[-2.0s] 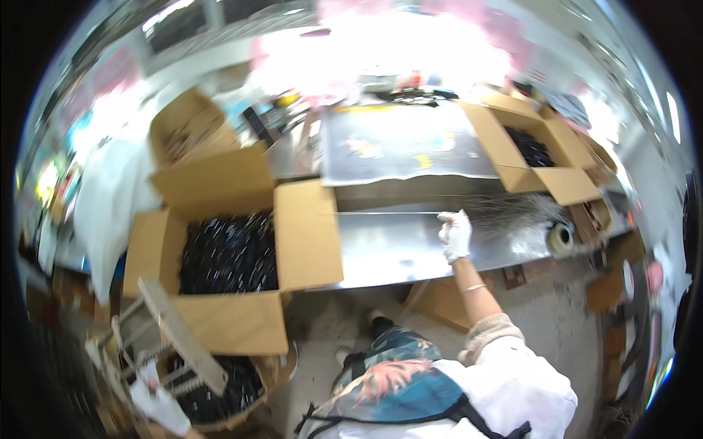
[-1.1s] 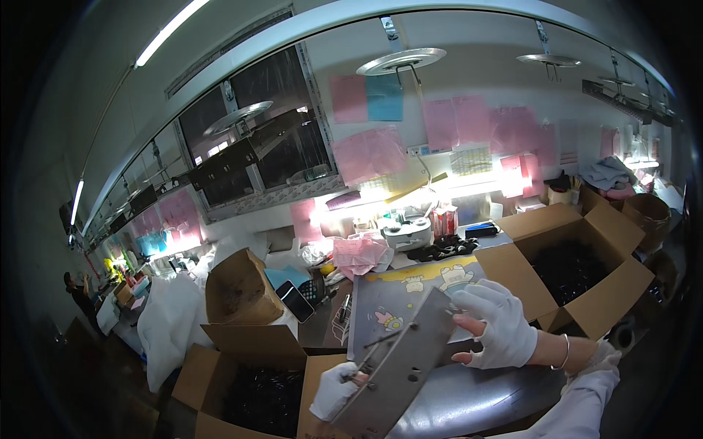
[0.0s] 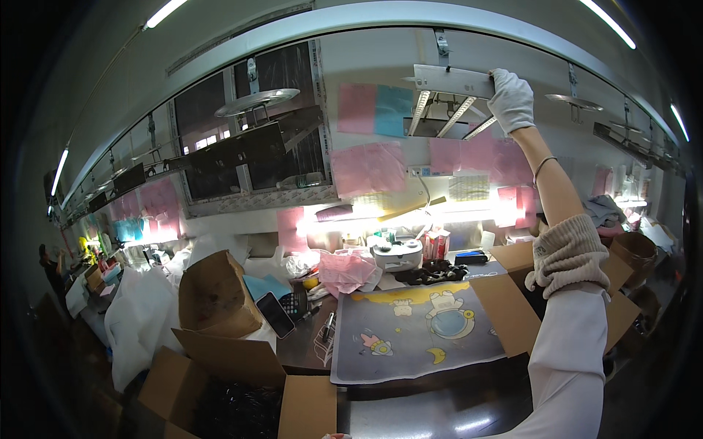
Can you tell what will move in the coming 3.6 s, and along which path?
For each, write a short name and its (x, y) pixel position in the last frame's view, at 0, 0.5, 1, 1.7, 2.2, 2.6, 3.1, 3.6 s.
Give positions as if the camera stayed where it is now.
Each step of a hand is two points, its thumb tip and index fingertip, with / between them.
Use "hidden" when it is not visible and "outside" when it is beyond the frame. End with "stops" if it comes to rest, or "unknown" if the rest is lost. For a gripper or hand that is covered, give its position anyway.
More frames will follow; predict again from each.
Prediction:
metal holding rack: (453, 101) (381, 220) hidden hidden hidden hidden hidden hidden
left hand: (333, 436)/(343, 436) outside unknown
right hand: (497, 85)/(493, 74) (384, 353)/(368, 339) unknown

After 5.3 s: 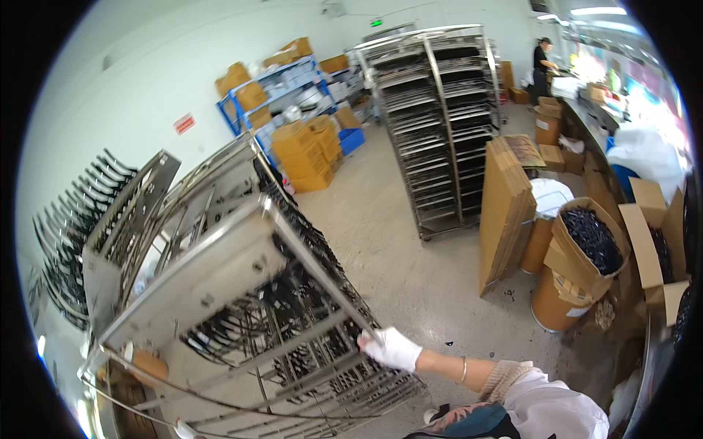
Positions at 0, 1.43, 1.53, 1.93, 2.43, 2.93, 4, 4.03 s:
tall steel trolley: (258, 313) (314, 351) (302, 350) (274, 354) (291, 364) (291, 364) hidden hidden
metal holding rack: (110, 236) (110, 236) (96, 240) (128, 194) outside hidden hidden hidden
left hand: (176, 418)/(179, 416) outside/(321, 437) outside/(336, 438) outside outside (629, 361)/(642, 348) unknown
right hand: (359, 343)/(360, 345) (129, 162)/(147, 101) (118, 192)/(123, 146) (139, 151)/(147, 143) unknown

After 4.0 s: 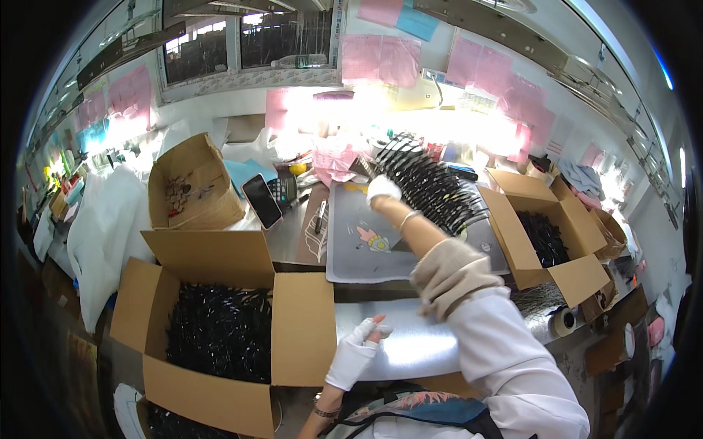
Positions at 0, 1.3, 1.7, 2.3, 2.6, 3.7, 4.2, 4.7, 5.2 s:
metal holding rack: (423, 189) (392, 221) stops
bunch of black eyeglass temples: hidden (404, 202) (423, 199) (421, 201) (416, 204) (436, 221) (388, 215) hidden hidden
bunch of black eyeglass temples: hidden (436, 197) (435, 227) (458, 222) (457, 235) hidden hidden hidden hidden
left hand: (378, 335)/(382, 322) (411, 203)/(411, 197) (427, 204)/(422, 201) (422, 208)/(418, 200) (420, 207)/(415, 202) (429, 227)/(432, 216) (396, 206)/(403, 211) (351, 291)/(354, 280) (417, 282)/(414, 255)
right hand: (367, 192)/(378, 185) (428, 191)/(430, 196) (441, 212)/(434, 211) (456, 202)/(448, 217) (454, 223)/(453, 229) (436, 241)/(422, 239) (429, 241)/(418, 243) (447, 256)/(442, 252) (421, 202)/(434, 190)

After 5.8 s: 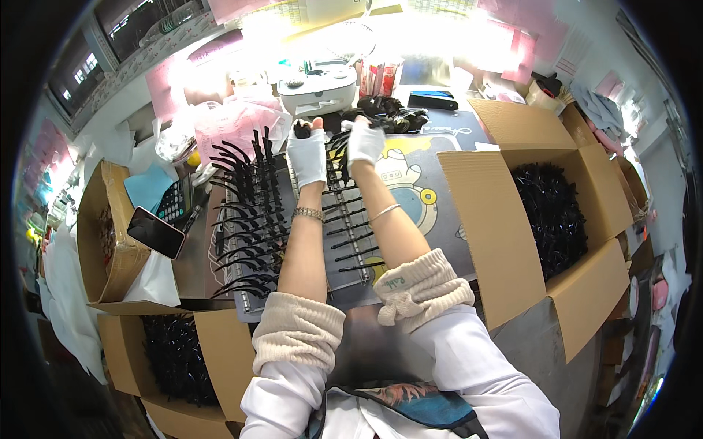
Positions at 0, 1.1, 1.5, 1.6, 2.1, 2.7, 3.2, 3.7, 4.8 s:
bunch of black eyeglass temples: (302, 131) (287, 119) (405, 314) (315, 344) hidden hidden hidden hidden hidden
bunch of black eyeglass temples: (349, 132) (584, 244) hidden hidden hidden hidden hidden hidden hidden
bunch of black eyeglass temples: hidden hidden hidden hidden (235, 266) (280, 251) (252, 274) (321, 216) hidden
bunch of black eyeglass temples: hidden hidden hidden hidden (272, 262) (272, 262) (322, 241) (359, 369) hidden
left hand: (318, 119)/(314, 134) (301, 111)/(313, 125) (405, 314)/(403, 301) (329, 332)/(322, 327) (212, 345)/(171, 324) (297, 235)/(289, 244) (255, 253)/(272, 266) (327, 226)/(317, 217) (188, 333)/(153, 313)
right hand: (360, 122)/(353, 126) (565, 234)/(580, 240) (546, 208)/(559, 200) (556, 213)/(567, 205) (324, 310)/(316, 297) (332, 292)/(355, 255) (345, 204)/(329, 213) (348, 351)/(350, 345) (300, 225)/(334, 185)

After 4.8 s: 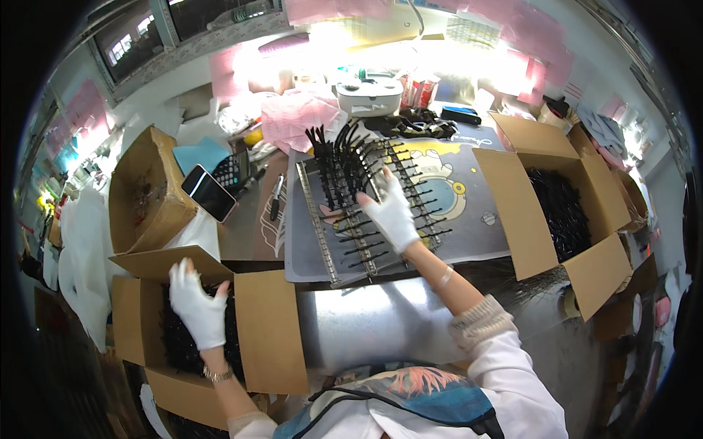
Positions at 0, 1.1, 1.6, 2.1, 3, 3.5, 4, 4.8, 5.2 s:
metal holding rack: (362, 214) (362, 214) (362, 214) (362, 214) (362, 214) (362, 214) (362, 214) (362, 237) (386, 351)
bunch of black eyeglass temples: (323, 154) (311, 160) (306, 169) (342, 144) (371, 162) (298, 212) (220, 274) hidden hidden
bunch of black eyeglass temples: (354, 156) (352, 162) (320, 142) (372, 188) (382, 187) (569, 132) hidden hidden hidden
left hand: (229, 289)/(197, 263) (322, 142)/(323, 155) (315, 150)/(319, 156) (350, 138)/(342, 142) (368, 161)/(364, 162) (270, 154)/(280, 160) (231, 261)/(226, 279) (398, 356)/(373, 329) (424, 362)/(421, 357)
right hand: (360, 194)/(388, 167) (366, 136)/(357, 141) (322, 150)/(335, 141) (396, 153)/(389, 158) (417, 156)/(407, 177) (546, 130)/(545, 140) (517, 196)/(517, 188) (424, 156)/(448, 187) (385, 357)/(402, 342)

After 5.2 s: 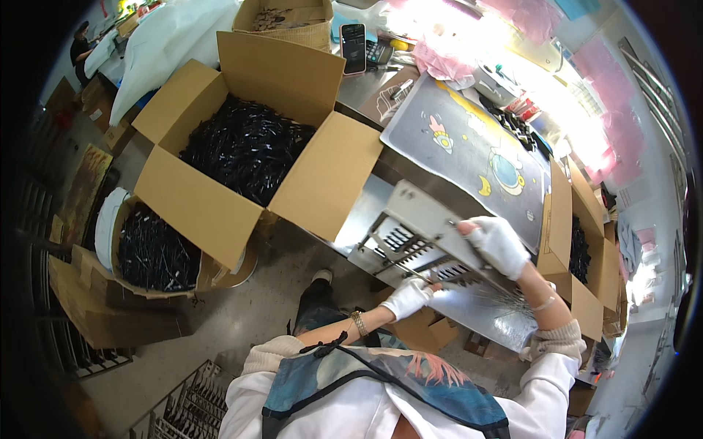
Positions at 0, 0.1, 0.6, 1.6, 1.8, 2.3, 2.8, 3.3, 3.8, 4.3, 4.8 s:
metal holding rack: (428, 247) (417, 253) (357, 243) (109, 224) (110, 213) (100, 196) (246, 245) (407, 265) outside outside outside
thin metal rod: hidden hidden hidden (141, 271) (174, 255) (437, 321) (473, 284) hidden hidden hidden hidden
left hand: (438, 287)/(433, 286) (433, 290)/(428, 290) (356, 337)/(340, 358) (105, 242)/(98, 251) (104, 228)/(98, 236) (98, 212)/(93, 218) (202, 298)/(187, 301) (401, 301)/(376, 301) outside outside outside
right hand: (458, 225)/(461, 234) (451, 239)/(452, 241) (516, 268)/(497, 246) (161, 272)/(163, 262) (216, 245)/(217, 242) (453, 297)/(449, 295) (498, 277)/(497, 271) (477, 283)/(511, 256) (305, 364)/(300, 357) outside outside

